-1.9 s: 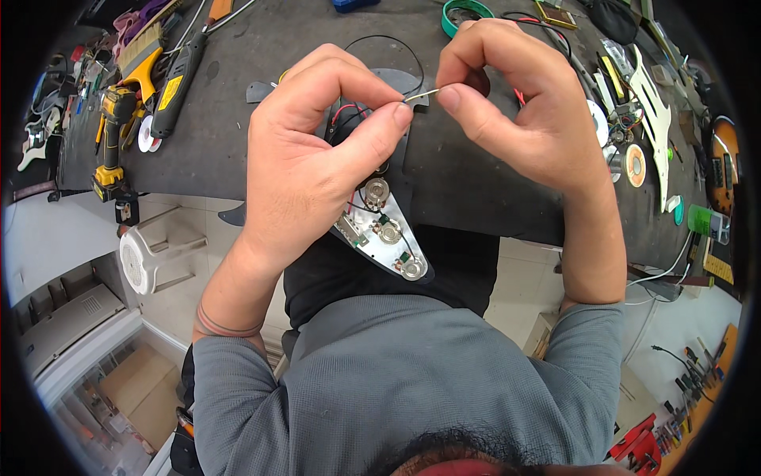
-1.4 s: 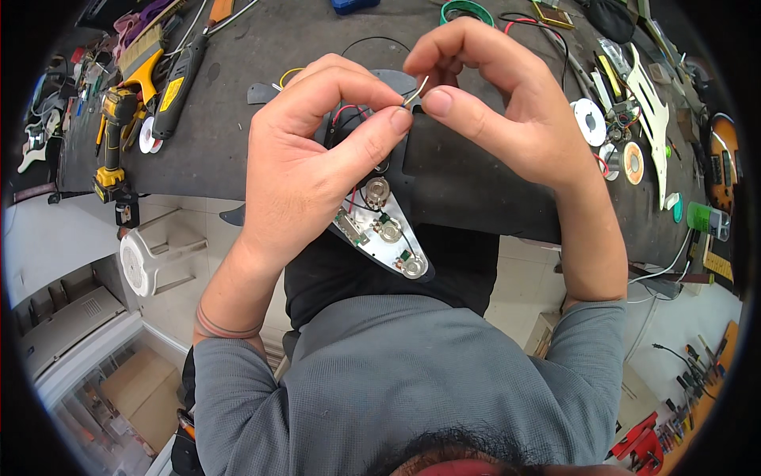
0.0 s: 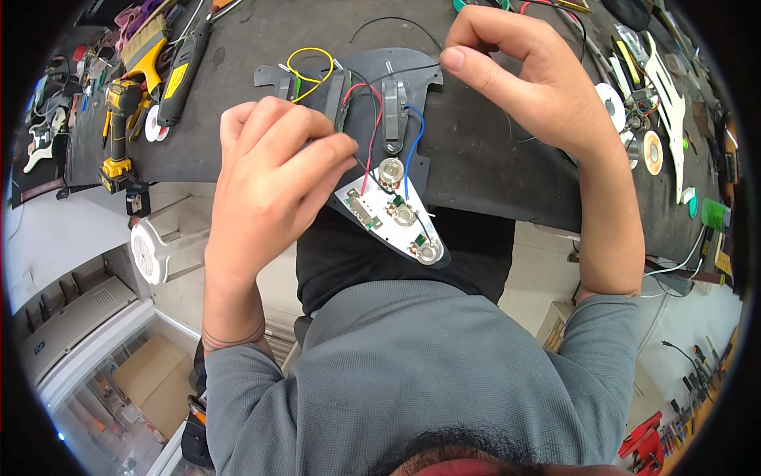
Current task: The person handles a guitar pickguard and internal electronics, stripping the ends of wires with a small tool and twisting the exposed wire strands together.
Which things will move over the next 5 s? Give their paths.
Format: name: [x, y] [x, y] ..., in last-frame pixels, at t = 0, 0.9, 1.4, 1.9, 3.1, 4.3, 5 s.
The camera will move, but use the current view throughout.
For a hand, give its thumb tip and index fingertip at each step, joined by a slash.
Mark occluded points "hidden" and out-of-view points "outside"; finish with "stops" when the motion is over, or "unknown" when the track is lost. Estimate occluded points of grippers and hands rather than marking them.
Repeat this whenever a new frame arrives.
red pickup wire: [378, 114] [378, 114] [388, 105] [382, 117] [405, 116] hidden hidden
black ground wire: [372, 177] [412, 108] [393, 164] [390, 140] [449, 226] [444, 152] [457, 245]
left hand: [341, 169]/[345, 149] [349, 179]/[382, 173] [346, 161]/[355, 154] [333, 99]/[332, 79] [387, 99]/[388, 62] [389, 74]/[383, 70] [392, 105]/[387, 97]
right hand: [450, 59]/[465, 63] [478, 94]/[470, 83] [517, 107]/[501, 100] [435, 111]/[438, 101] [520, 251]/[512, 236] [452, 161]/[459, 158] [416, 103]/[418, 92]

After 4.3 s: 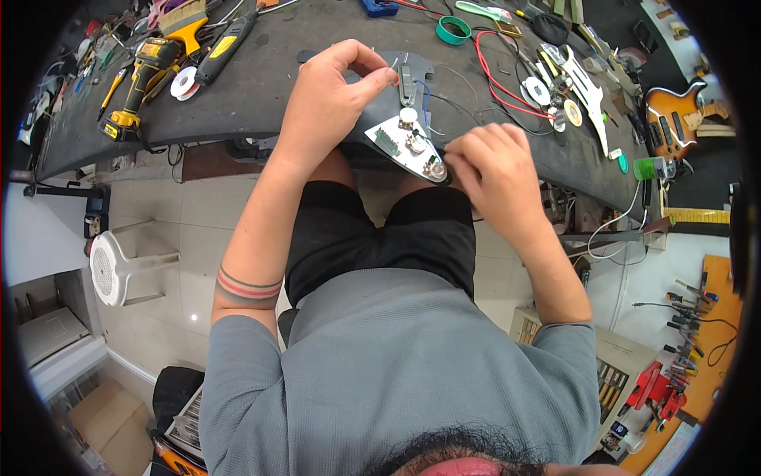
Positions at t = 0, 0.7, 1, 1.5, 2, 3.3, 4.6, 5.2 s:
red pickup wire: hidden hidden [405, 115] hidden hidden [420, 123] [434, 137] [423, 137]
black ground wire: [445, 152] [458, 244] stops
left hand: [390, 74]/[384, 69] [393, 105]/[388, 97] [397, 124]/[408, 106] [386, 140]/[404, 136] [393, 146]/[407, 136] [402, 141]/[404, 118] [405, 148]/[411, 142] [411, 152]/[408, 142]
right hand: [452, 161]/[460, 158] [417, 103]/[419, 91] [440, 132]/[448, 126] [438, 150]/[440, 138] [442, 157]/[455, 155] [438, 141]/[448, 135] [445, 145]/[442, 130] [436, 138]/[442, 130]

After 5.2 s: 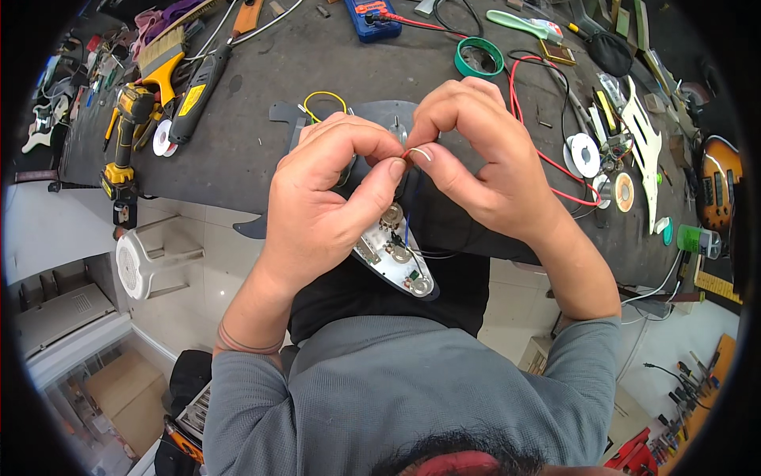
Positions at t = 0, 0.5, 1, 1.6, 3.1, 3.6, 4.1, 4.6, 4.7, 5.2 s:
red pickup wire: [405, 154] [399, 158] [392, 162] [396, 174] [392, 165] [376, 141] [386, 161] [376, 141] [398, 165] [390, 169]
left hand: [394, 169]/[390, 159] [392, 175]/[414, 159] [389, 156]/[383, 160] [400, 181]/[406, 175] [385, 168]/[377, 158] [388, 172]/[396, 171] [383, 163]/[376, 155] [385, 174]/[402, 175] [381, 169]/[393, 169] [386, 174]/[380, 165]
right hand: [416, 154]/[420, 146] [427, 156]/[430, 147] [416, 164]/[428, 153] [417, 173]/[427, 165] [412, 155]/[411, 155] [412, 151]/[423, 169] [416, 162]/[415, 154] [427, 139]/[433, 160] [444, 131]/[448, 137] [415, 163]/[418, 158]

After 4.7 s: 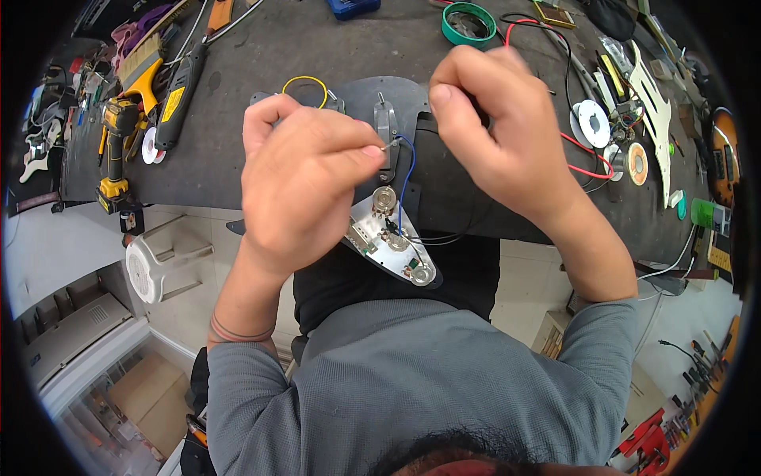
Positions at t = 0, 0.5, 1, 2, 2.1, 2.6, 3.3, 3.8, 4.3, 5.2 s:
red pickup wire: [388, 145] [379, 151] [363, 125] [364, 126] [364, 130] [364, 126] [365, 139] stops
left hand: [366, 153]/[375, 153] [371, 158]/[360, 149] [377, 164]/[383, 166] [366, 165]/[375, 169] [367, 172]/[376, 181] [364, 149]/[356, 152] [322, 188]/[316, 197] [329, 289]/[331, 265] [331, 279]/[322, 277] [154, 188]/[153, 182]
right hand: [432, 105]/[438, 110] [402, 143]/[402, 137] [433, 127]/[438, 143] [395, 157]/[402, 157] [404, 151]/[406, 164] [396, 145]/[390, 139] [432, 194]/[428, 178] [461, 284]/[461, 259] [469, 245]/[474, 221] [508, 266]/[497, 256]

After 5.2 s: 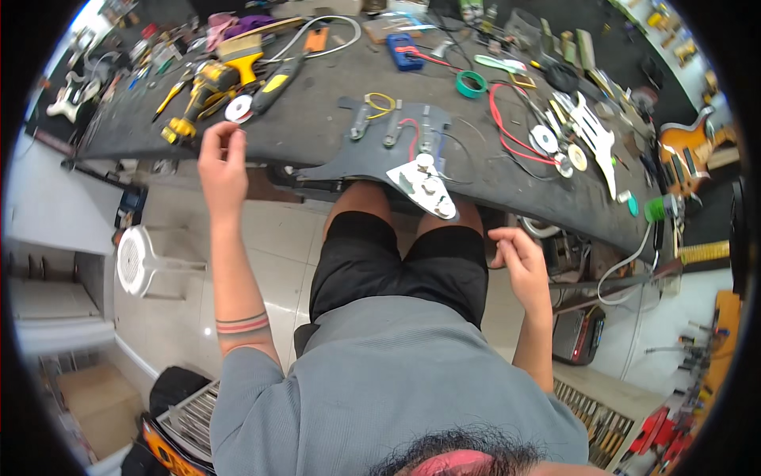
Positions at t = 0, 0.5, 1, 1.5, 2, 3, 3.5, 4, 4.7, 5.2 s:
red pickup wire: [416, 132] [416, 132] [416, 132] [405, 124] [390, 142] [400, 134] [397, 125] stops
black-handled scissors: hidden hidden hidden [219, 61] [329, 145] [390, 143] [385, 141] stops
left hand: [239, 133]/[238, 129] [266, 62]/[263, 63] [275, 61]/[269, 63] [215, 67]/[234, 56] [342, 158]/[323, 122] [384, 170]/[385, 135] [378, 167]/[383, 131] [366, 161]/[378, 127] stops
right hand: [498, 244]/[489, 239] [519, 231]/[512, 221] [471, 190]/[458, 169] [420, 182]/[417, 171] [400, 137]/[403, 130] [404, 132]/[405, 127] [401, 127]/[402, 121] stops

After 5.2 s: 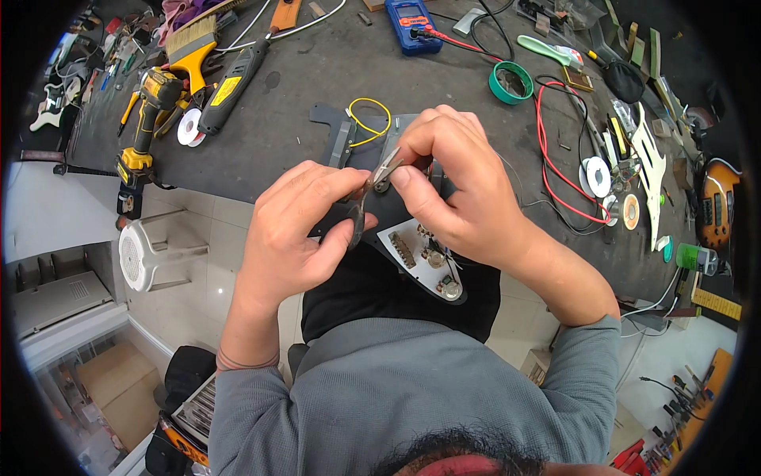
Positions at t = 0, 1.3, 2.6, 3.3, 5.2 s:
red pickup wire: [394, 168] [419, 159] [419, 159] [419, 159] hidden
yellow pickup wire: [372, 100] [372, 100] [384, 134] [381, 125] [408, 138]
black-handled scissors: [365, 193] [195, 130] [253, 105] [302, 95] [302, 95]
left hand: [348, 216]/[364, 177] [210, 153]/[204, 108] [266, 120]/[250, 99] [301, 133]/[307, 114] [399, 214]/[398, 210]
right hand: [399, 178]/[403, 167] [425, 137]/[423, 120] [371, 104]/[365, 101] [401, 129]/[411, 118] [437, 200]/[445, 192]

